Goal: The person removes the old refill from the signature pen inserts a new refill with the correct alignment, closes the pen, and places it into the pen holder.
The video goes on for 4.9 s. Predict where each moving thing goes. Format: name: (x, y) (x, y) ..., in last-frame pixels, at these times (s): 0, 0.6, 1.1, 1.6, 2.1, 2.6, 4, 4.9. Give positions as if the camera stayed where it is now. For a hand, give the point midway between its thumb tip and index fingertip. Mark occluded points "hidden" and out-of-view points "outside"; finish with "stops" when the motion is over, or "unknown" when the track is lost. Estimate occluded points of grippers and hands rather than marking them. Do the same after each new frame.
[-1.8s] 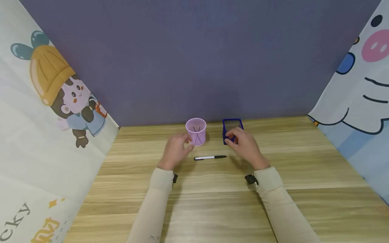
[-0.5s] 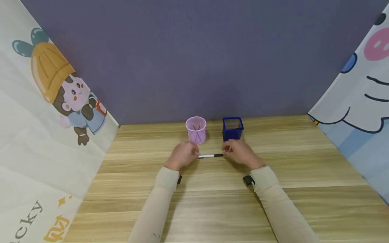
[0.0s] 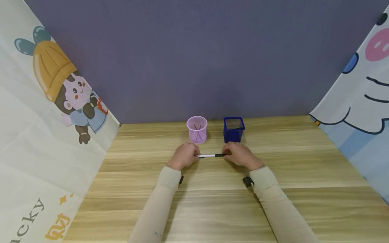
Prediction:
white pen barrel: (205, 156) (206, 157) (206, 156) (206, 152) (205, 149) (205, 147) stops
black pen grip with refill: (221, 155) (221, 157) (221, 156) (221, 151) (221, 148) (220, 145) stops
left hand: (200, 158) (200, 158) (200, 157) (200, 153) (201, 151) (200, 150) (201, 147) (201, 147)
right hand: (226, 157) (227, 159) (227, 157) (226, 153) (226, 150) (227, 148) stops

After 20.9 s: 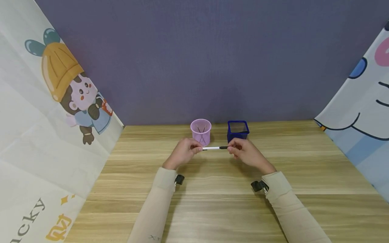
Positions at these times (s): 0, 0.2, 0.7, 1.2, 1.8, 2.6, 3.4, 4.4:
black pen grip with refill: (224, 147) (225, 148) (225, 148) (225, 147) (226, 147) (228, 147) (230, 146) (232, 145)
right hand: (230, 150) (230, 149) (232, 151) (232, 150) (232, 149) (234, 148) (236, 148) (238, 147)

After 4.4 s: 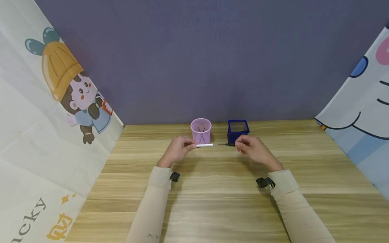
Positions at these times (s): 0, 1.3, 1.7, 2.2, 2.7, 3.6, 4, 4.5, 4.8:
white pen barrel: (203, 145) (203, 151) (203, 156) stops
left hand: (198, 147) (198, 152) (198, 157) (198, 159) (198, 160) (198, 161) (200, 156) (208, 150) (212, 150)

